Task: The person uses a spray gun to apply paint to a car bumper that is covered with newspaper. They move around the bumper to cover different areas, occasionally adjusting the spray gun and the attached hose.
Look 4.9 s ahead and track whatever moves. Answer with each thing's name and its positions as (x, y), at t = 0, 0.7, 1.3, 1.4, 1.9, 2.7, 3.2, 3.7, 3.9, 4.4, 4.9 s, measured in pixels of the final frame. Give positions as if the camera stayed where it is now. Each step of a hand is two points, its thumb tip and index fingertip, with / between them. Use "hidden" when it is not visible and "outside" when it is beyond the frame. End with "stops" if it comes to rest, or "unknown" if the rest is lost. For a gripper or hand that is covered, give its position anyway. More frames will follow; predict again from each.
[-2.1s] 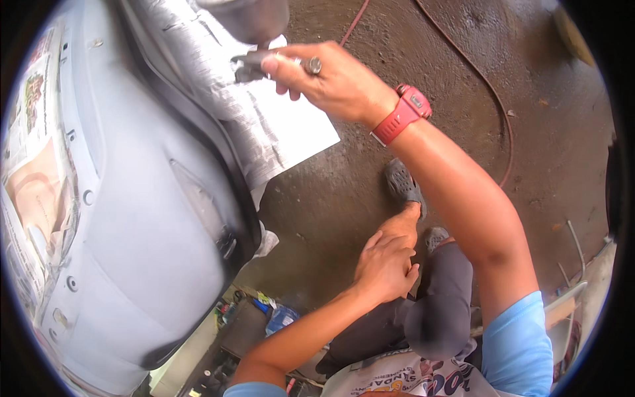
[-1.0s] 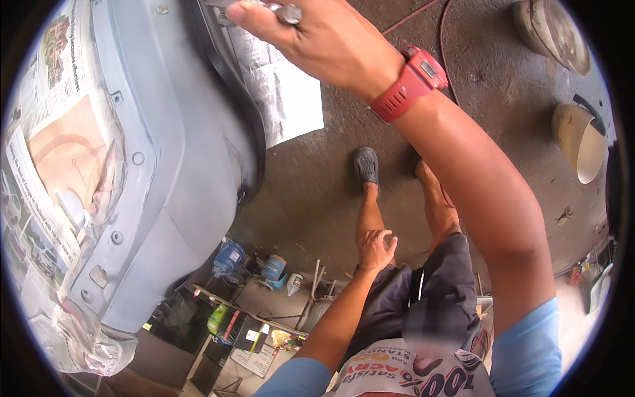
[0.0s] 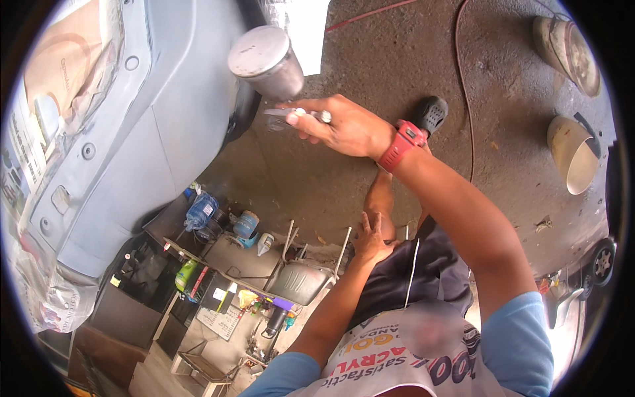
metal paint spray gun with cup: (281, 99) (255, 112) (236, 164) (230, 171) (209, 199) (144, 245) (129, 232) (144, 229) (134, 239) (151, 253) (174, 276)
left hand: (399, 245)/(376, 211) (386, 249)/(371, 212) (386, 254)/(375, 223) (390, 254)/(378, 223) (395, 254)/(382, 224) (345, 237)/(341, 228) (372, 238)/(368, 228) (384, 236)/(380, 228) (385, 236)/(381, 229) (375, 236)/(373, 226) (327, 233)/(327, 222)
right hand: (289, 121)/(287, 113) (251, 134)/(265, 122) (235, 189)/(245, 163) (229, 195)/(239, 170) (210, 222)/(216, 194) (157, 272)/(158, 235) (153, 255)/(141, 230) (163, 255)/(158, 227) (155, 265)/(149, 235) (175, 284)/(161, 250) (181, 293)/(174, 260)

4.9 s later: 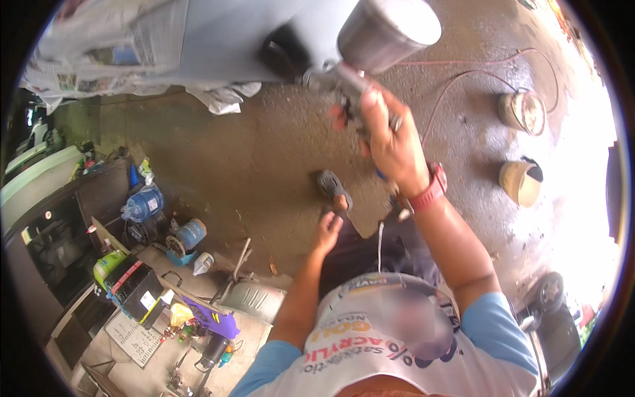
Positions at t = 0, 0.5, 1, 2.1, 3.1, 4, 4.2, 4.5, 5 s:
metal paint spray gun with cup: (353, 75) (329, 116) (318, 109) (309, 118) (332, 132) (315, 119) (325, 109) (354, 109) (331, 115)
left hand: (338, 218)/(331, 213) (283, 249)/(279, 247) (296, 237)/(295, 231) (306, 244)/(307, 240) (325, 255)/(322, 248) (331, 260)/(324, 249) (330, 261)/(324, 250) unknown
right hand: (356, 95)/(340, 73) (328, 128)/(318, 119) (326, 119)/(305, 113) (301, 143)/(311, 107) (334, 148)/(335, 109) (318, 123)/(311, 121) (326, 112)/(320, 114) (348, 112)/(347, 111) (333, 119)/(326, 117)

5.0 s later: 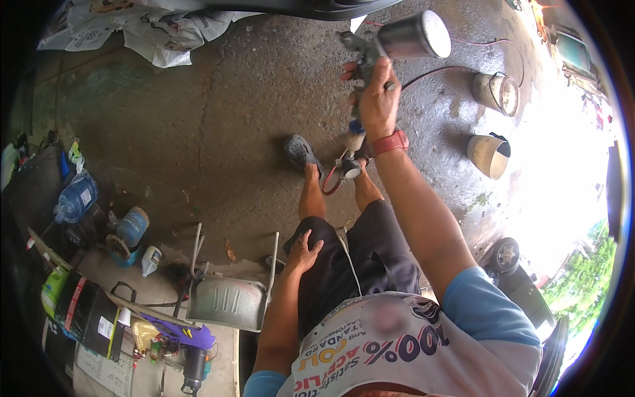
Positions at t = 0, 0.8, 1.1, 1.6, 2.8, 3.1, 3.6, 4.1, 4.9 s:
metal paint spray gun with cup: (375, 52) (355, 46) (380, 45) (379, 60) (574, 158) (583, 107) outside outside hidden
red air hose: (422, 76) (422, 76) (422, 76) (422, 76) (455, 167) (491, 147) (518, 79) (526, 35) outside
right hand: (386, 56)/(359, 54) (364, 50)/(342, 55) (399, 54)/(368, 45) (395, 58)/(361, 59) (582, 175)/(573, 143) (590, 118)/(575, 94) (504, 5)/outside outside unknown

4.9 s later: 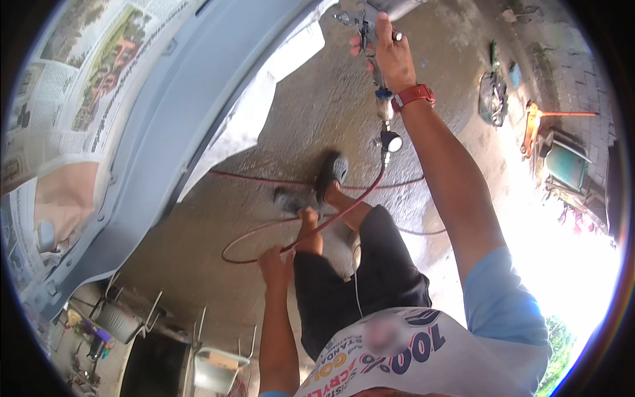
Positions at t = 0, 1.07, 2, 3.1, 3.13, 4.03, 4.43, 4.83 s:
metal paint spray gun with cup: (369, 22) outside (224, 190) (282, 110) (273, 121) (307, 102) (231, 192) (236, 174)
red air hose: (286, 249) (382, 153) (290, 232) (293, 213) (293, 215) (291, 219) (280, 238) (282, 235)
left hand: (291, 254)/(282, 251) (370, 171)/(359, 173) (286, 217)/(279, 220) (287, 195)/(280, 196) (286, 197)/(279, 199) (285, 202)/(277, 203) (273, 225)/(267, 230) (275, 219)/(270, 221)
right hand: (384, 11)/(359, 26) outside (224, 203)/(207, 192) (287, 116)/(269, 106) (281, 123)/(261, 116) (310, 104)/(294, 104) (225, 207)/(207, 195) (232, 188)/(217, 180)

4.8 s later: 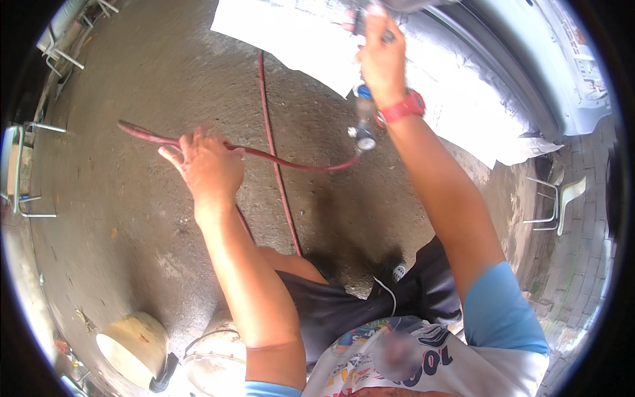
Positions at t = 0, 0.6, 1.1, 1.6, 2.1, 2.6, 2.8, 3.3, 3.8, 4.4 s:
metal paint spray gun with cup: (375, 16) (437, 25) (400, 9) (426, 19) (426, 18) (420, 16) (421, 14) (427, 10) (421, 4) (417, 3)
red air hose: (233, 148) (215, 60) stops
paint-stained newspaper masking strip: (422, 79) (422, 79) (422, 79) (337, 49) (347, 49) (341, 44) (347, 44) (371, 54) (341, 45) (352, 45)
left hand: (236, 152)/(227, 147) (256, 212)/(237, 216) (270, 38)/(260, 42) outside outside outside outside outside outside outside
right hand: (360, 2)/outside (458, 34)/(428, 12) outside/(397, 4) (468, 5)/(418, 15) (478, 10)/(417, 13) (464, 6)/(408, 16) (466, 6)/(409, 16) (479, 8)/(416, 4) (475, 2)/outside outside

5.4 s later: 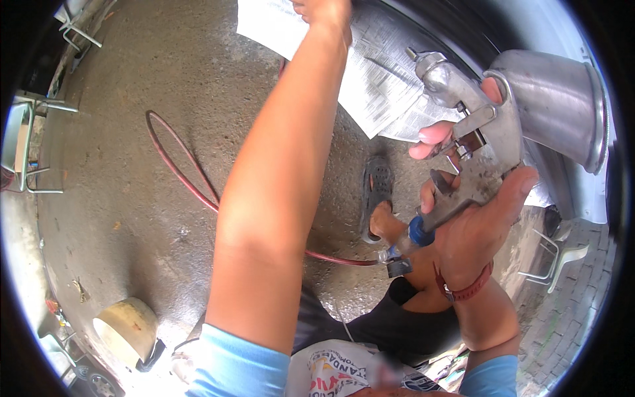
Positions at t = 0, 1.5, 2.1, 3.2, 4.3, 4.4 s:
metal paint spray gun with cup: (488, 119) (492, 124) (485, 136) (487, 99) (324, 66) (303, 59)
red air hose: (184, 181) (184, 181) (184, 181) (184, 181) (143, 218) (145, 218)
paint-stained newspaper masking strip: (382, 79) (370, 64) (391, 115) (375, 147) stops
left hand: outside outside outside (303, 115)/(267, 85) (145, 167)/(128, 169) (146, 168)/(128, 170)
right hand: (547, 170)/(463, 106) (565, 196)/(468, 93) (536, 152)/(468, 106) (561, 179)/(473, 62) (312, 83)/(324, 45) (299, 72)/(292, 57)

